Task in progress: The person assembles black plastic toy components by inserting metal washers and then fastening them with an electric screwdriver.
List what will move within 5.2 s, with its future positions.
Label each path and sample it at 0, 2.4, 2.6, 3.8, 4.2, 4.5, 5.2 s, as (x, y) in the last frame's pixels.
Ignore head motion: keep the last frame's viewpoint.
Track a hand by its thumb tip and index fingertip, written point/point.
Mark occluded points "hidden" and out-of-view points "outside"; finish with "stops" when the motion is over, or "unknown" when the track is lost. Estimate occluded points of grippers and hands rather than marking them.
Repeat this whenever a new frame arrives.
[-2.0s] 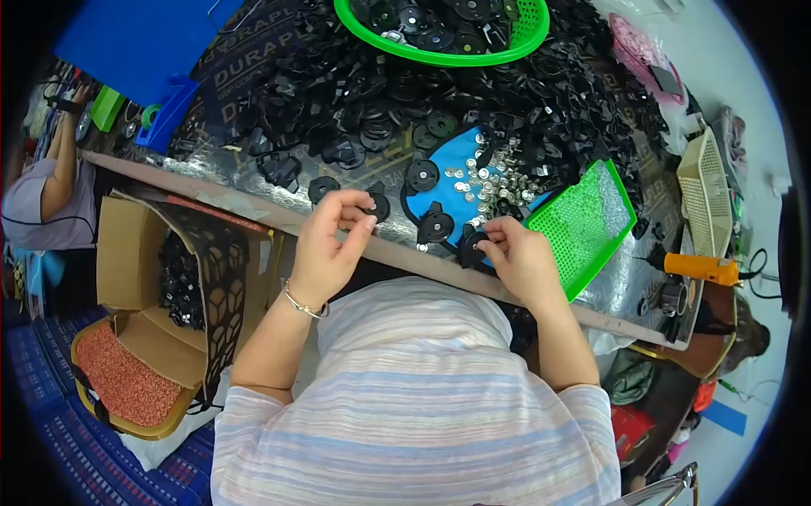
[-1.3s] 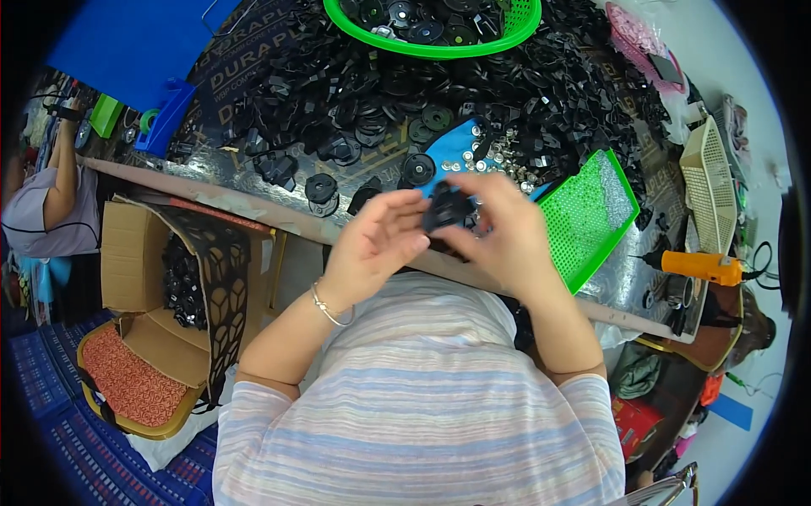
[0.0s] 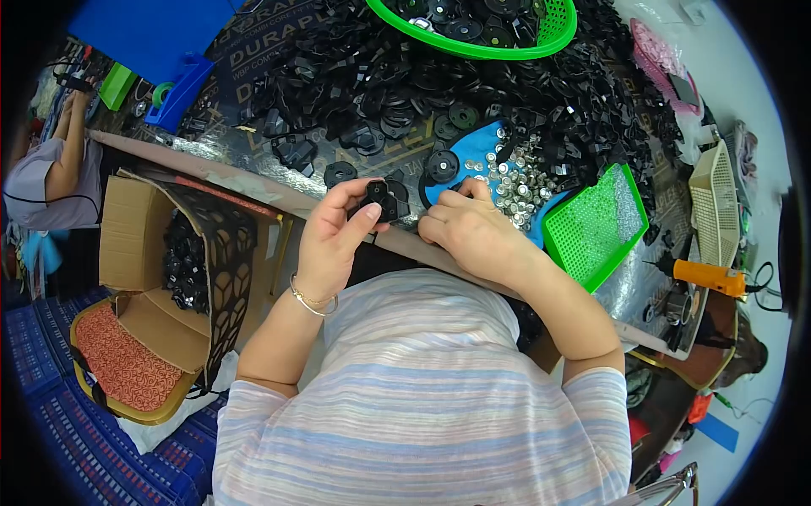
black plastic base piece: (379, 202) (372, 213) (372, 212) (417, 232) (400, 234) (346, 252) (375, 235)
black plastic disc: (340, 175) (340, 175) (340, 175) (340, 175) (340, 175) (340, 177) (385, 211)
small metal washer: hidden hidden hidden (420, 233) (403, 231) (348, 251) (375, 234)
left hand: (373, 207)/(380, 182) (368, 218)/(371, 194) (369, 218)/(371, 194) (411, 240)/(420, 206) (386, 240)/(394, 219) (324, 247)/(332, 232) (366, 230)/(372, 222)
right hand: (441, 237)/(437, 237) (423, 223)/(426, 216) (423, 226)/(423, 220) (431, 226)/(439, 208) (421, 195)/(421, 175) (355, 188)/(338, 163) (433, 169)/(426, 145)

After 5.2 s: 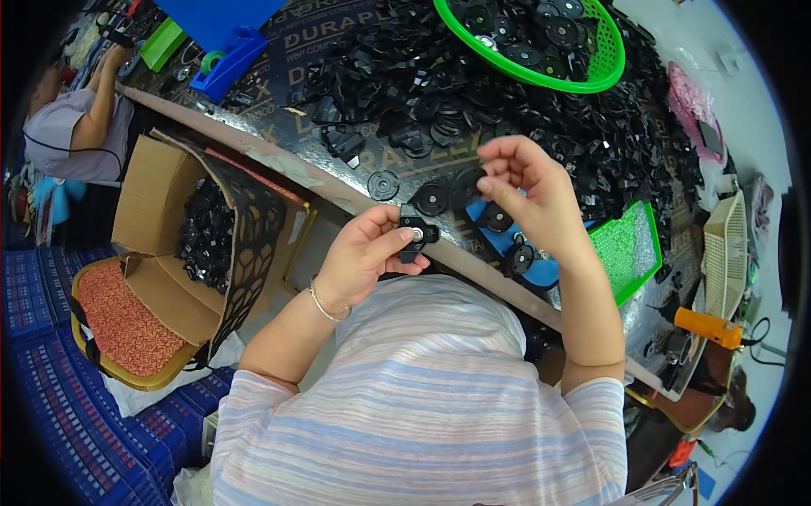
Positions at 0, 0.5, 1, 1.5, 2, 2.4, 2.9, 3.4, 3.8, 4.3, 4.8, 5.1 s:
black plastic base piece: (416, 235) (464, 246) (475, 246) (468, 248) (484, 244) (487, 237) (478, 235) stops
black plastic disc: (429, 213) (467, 251) (475, 245) (468, 247) (483, 242) (486, 236) (479, 232) stops
black plastic base piece: hidden hidden hidden hidden hidden hidden hidden (389, 118) (460, 187) (485, 225) (484, 233) (478, 227)
black plastic disc: (510, 135) (510, 135) (510, 135) (510, 135) (510, 135) (510, 135) (506, 134) (541, 162) (544, 163) (547, 166) (552, 169) hidden
left hand: (408, 229)/(414, 222) (436, 216)/(455, 225) (441, 217)/(467, 223) (448, 235)/(461, 232) (474, 255)/(479, 236) (475, 238)/(487, 214) (454, 214)/(451, 179) (396, 120)/(390, 104) (456, 183)/(460, 170) (468, 224)/(480, 207) (471, 228)/(484, 219) (457, 218)/(472, 209)
right hand: (483, 181)/(479, 157) (487, 235)/(480, 223) (480, 268)/(482, 220) (476, 270)/(469, 226) (513, 256)/(524, 228) (525, 244)/(537, 218) (503, 145)/(513, 132) (548, 173)/(540, 154) (519, 193)/(513, 183) (522, 204)/(521, 201) (503, 229)/(502, 220) (521, 188)/(519, 170)

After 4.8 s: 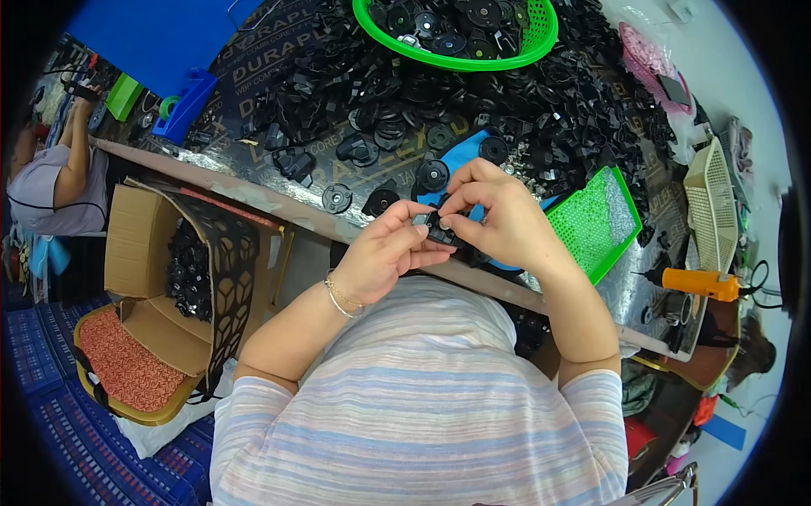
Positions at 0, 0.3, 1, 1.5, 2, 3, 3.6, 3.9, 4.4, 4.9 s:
black plastic base piece: (438, 228) (431, 223) (429, 224) (428, 225) (438, 234) (449, 237) (448, 236) (448, 239) (447, 240) (461, 247)
black plastic disc: (494, 151) hidden hidden hidden (511, 168) (464, 230) (457, 234) (453, 234) (454, 235) (470, 245)
glossy black plastic disc: (440, 137) (440, 137) (441, 132) (487, 159) stops
left hand: (423, 225)/(437, 214) (408, 218)/(423, 206) unknown
right hand: (454, 220)/(453, 212) (469, 176)/(463, 159) (445, 141)/(452, 119) (511, 172)/(511, 144) (517, 188)/(505, 153) (471, 258)/(464, 209) (461, 263)/(464, 212) (464, 264)/(460, 206) (465, 259)/(459, 213) (474, 272)/(474, 226)

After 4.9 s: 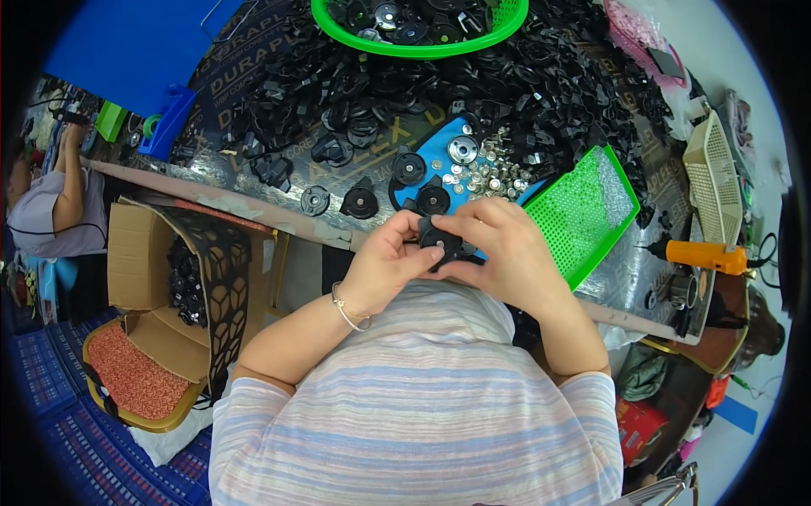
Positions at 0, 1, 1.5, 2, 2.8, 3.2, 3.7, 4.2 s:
orange electric screwdriver: (705, 257) (703, 258) (690, 250) (700, 269) (688, 283) (714, 259) (690, 248) (726, 268)
black plastic base piece: (440, 242) (512, 275) (513, 269) stops
black plastic disc: (442, 240) (514, 273) (516, 268) stops
left hand: (435, 246)/(434, 230) (516, 274)/(517, 269) stops
right hand: (455, 267)/(450, 220) (652, 246)/(680, 226) (621, 222)/(638, 217) (661, 259)/(665, 239) (592, 294)/(614, 271) (613, 242)/(626, 226) (576, 227)/(597, 214) (623, 251)/(632, 234)

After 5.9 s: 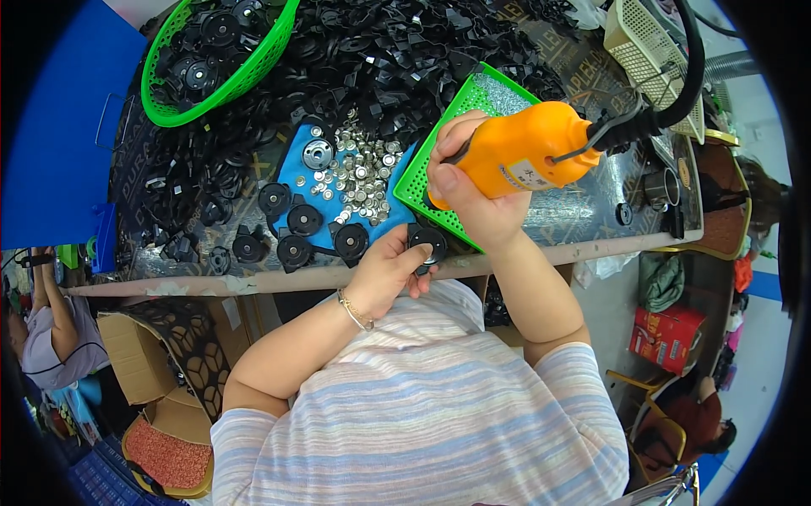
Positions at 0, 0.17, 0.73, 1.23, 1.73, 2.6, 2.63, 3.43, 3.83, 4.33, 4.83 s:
orange electric screwdriver: (509, 156) (507, 157) (588, 235) (570, 269) (545, 245) (598, 181) (599, 182) (587, 166) (588, 168) (616, 187) (594, 261)
black plastic base piece: hidden (427, 246) (425, 245) (426, 247) (424, 241) (187, 79) (187, 79) hidden hidden hidden hidden
black plastic disc: hidden (430, 244) (427, 242) (429, 245) (425, 239) (186, 76) (186, 76) hidden hidden hidden hidden
round black toy assembly: (304, 220) (304, 220) (304, 220) (304, 220) (304, 220) (304, 220) (304, 220) (306, 216) (313, 197) (434, 248) (437, 247)
right hand: (431, 169)/(449, 145) (429, 173)/(446, 149) (503, 245)/(523, 208) (475, 301)/(487, 249) (447, 286)/(462, 239) (594, 201)/(583, 123) (595, 199)/(584, 125) (548, 152)/(562, 134) (540, 156)/(559, 138) (588, 177)/(590, 146) (530, 281)/(545, 228)

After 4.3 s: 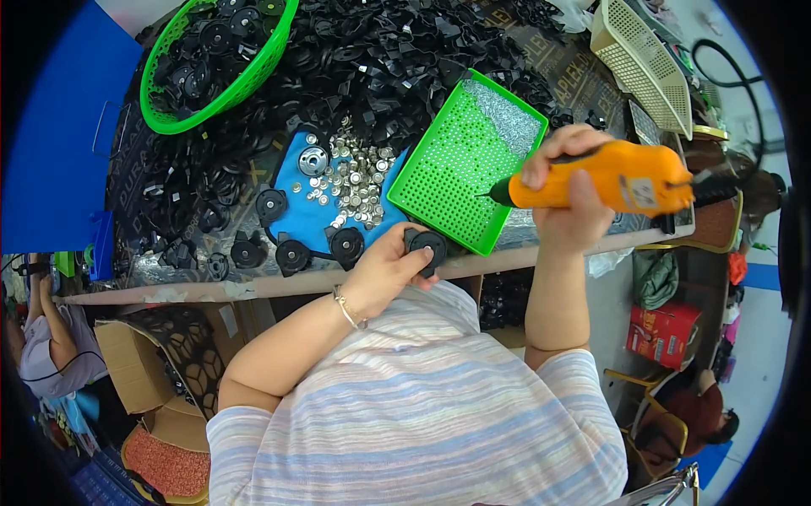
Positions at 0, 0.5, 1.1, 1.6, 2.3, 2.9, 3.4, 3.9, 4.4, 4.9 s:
orange electric screwdriver: (598, 181) (579, 249) (606, 219) (583, 192) (586, 262) (577, 248) (589, 210) (589, 210) (588, 210) (580, 278)
right hand: (570, 173)/(573, 143) (519, 270)/(531, 221) (568, 225)/(568, 179) (537, 185)/(552, 164) (545, 277)/(542, 224) (532, 281)/(523, 220) (559, 210)/(558, 181) unknown

